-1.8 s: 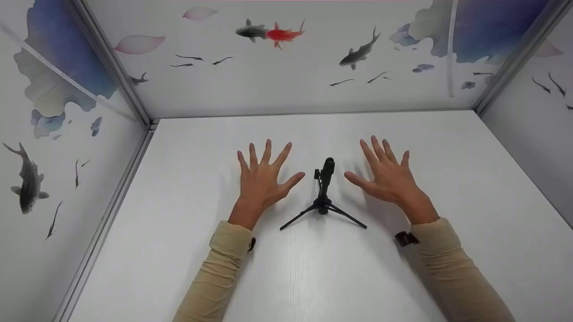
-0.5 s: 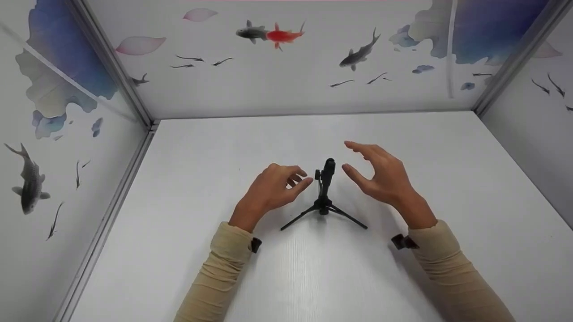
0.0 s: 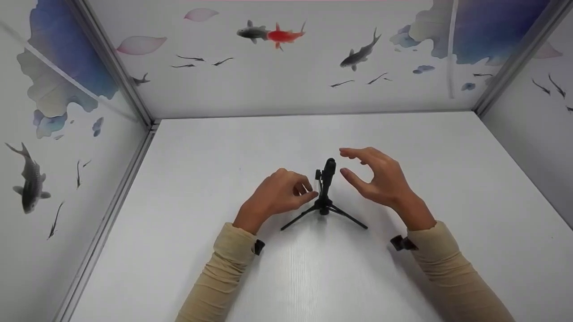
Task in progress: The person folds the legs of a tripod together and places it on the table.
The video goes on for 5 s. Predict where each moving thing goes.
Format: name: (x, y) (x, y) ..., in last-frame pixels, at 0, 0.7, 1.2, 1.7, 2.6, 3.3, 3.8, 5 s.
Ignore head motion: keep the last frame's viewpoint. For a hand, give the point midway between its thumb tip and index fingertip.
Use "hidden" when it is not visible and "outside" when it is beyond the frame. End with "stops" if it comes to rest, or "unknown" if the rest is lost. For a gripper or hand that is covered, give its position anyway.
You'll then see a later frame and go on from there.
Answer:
left hand: (317, 196) (322, 203) stops
right hand: (345, 163) (339, 172) (335, 180) (333, 183) (333, 184) unknown

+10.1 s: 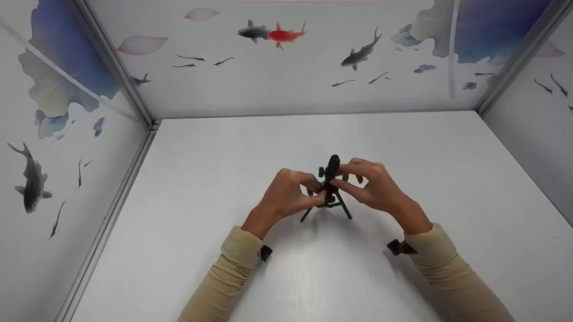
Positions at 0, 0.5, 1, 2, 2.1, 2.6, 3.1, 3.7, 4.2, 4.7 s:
left hand: (326, 193) (326, 192) (327, 192) (328, 190) (328, 190) (328, 191) (323, 206) (324, 205) stops
right hand: (336, 182) (336, 182) (336, 182) (337, 181) (337, 180) (337, 181) (337, 180) (340, 209) stops

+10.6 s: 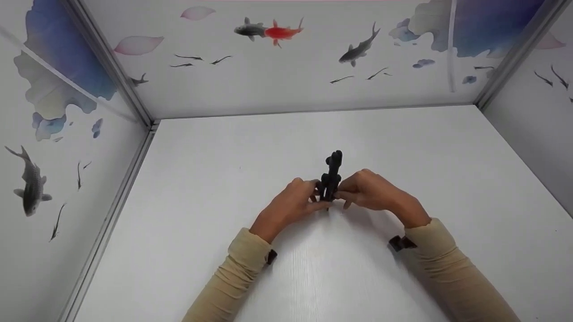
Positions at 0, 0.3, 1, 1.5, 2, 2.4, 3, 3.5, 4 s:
small black tripod: (331, 180) (331, 180) (332, 181) (330, 181) (323, 180) (315, 183) (314, 190) (315, 197) (315, 199)
left hand: (332, 202) (332, 185) (339, 163) (335, 162) (321, 160) (301, 168) (288, 187) (285, 198) (285, 201)

